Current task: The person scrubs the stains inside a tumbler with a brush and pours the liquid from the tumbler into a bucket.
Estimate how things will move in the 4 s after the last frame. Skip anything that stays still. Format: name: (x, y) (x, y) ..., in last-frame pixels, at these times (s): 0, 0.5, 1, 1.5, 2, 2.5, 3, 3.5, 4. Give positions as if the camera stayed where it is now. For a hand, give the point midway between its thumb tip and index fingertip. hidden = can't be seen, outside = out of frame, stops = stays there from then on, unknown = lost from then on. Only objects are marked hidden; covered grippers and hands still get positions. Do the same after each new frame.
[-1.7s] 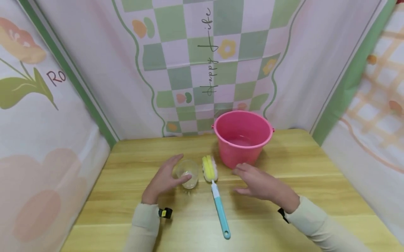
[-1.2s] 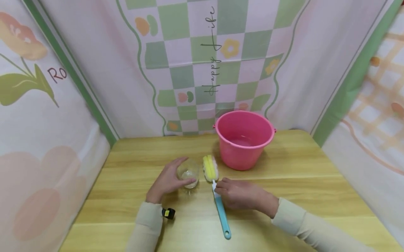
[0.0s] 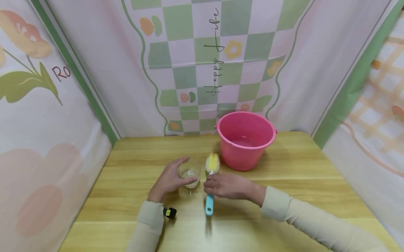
sponge brush with blue handle: (211, 185) (214, 146) (209, 127) (191, 136) (190, 149) (188, 147) (187, 153) (186, 142) (185, 154)
right hand: (217, 187) (220, 146) (214, 123) (195, 130) (194, 147) (193, 143) (191, 151) (189, 138) (188, 153)

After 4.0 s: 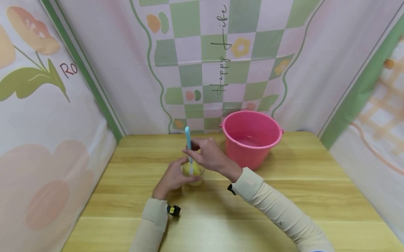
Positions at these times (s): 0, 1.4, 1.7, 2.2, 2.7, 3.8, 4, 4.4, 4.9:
sponge brush with blue handle: (190, 153) (191, 147) (191, 150) (194, 142) (194, 147) (196, 142) (194, 142) (194, 151) (194, 144)
right hand: (193, 152) (195, 144) (195, 148) (197, 139) (199, 144) (198, 138) (198, 139) (198, 149) (196, 140)

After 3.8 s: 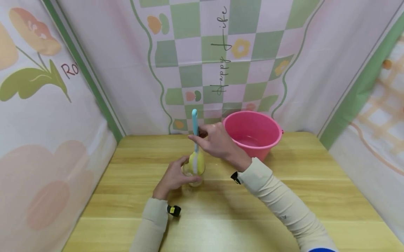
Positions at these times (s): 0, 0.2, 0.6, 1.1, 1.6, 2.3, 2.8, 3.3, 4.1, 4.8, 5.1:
sponge brush with blue handle: (196, 142) (195, 142) (194, 151) (194, 144) (193, 151) (191, 148) (192, 145) (190, 153) (191, 151) (192, 150) (194, 147)
right hand: (199, 138) (198, 139) (198, 149) (197, 140) (197, 151) (195, 148) (195, 143) (193, 151) (194, 149) (196, 148) (197, 144)

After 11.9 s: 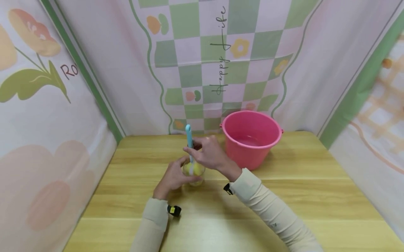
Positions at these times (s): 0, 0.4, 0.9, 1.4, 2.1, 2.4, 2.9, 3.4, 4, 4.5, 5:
sponge brush with blue handle: (191, 151) (191, 142) (190, 151) (191, 146) (192, 144) (191, 150) (194, 142) (194, 147) (196, 147) (196, 141) (196, 149)
right hand: (195, 151) (194, 139) (194, 149) (194, 143) (196, 141) (195, 148) (197, 138) (198, 145) (199, 145) (200, 138) (200, 147)

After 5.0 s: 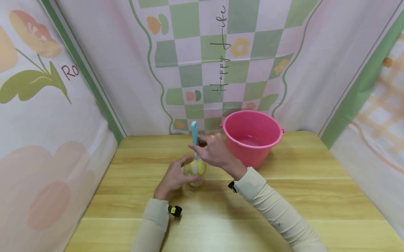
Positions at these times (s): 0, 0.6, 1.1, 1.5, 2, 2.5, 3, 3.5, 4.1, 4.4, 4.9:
sponge brush with blue handle: (196, 149) (195, 145) (195, 143) (194, 146) (192, 142) (191, 147) (190, 145) (190, 142) stops
right hand: (200, 147) (199, 144) (199, 141) (198, 145) (196, 141) (194, 146) (194, 143) (193, 138) (194, 138) (194, 139) (197, 138)

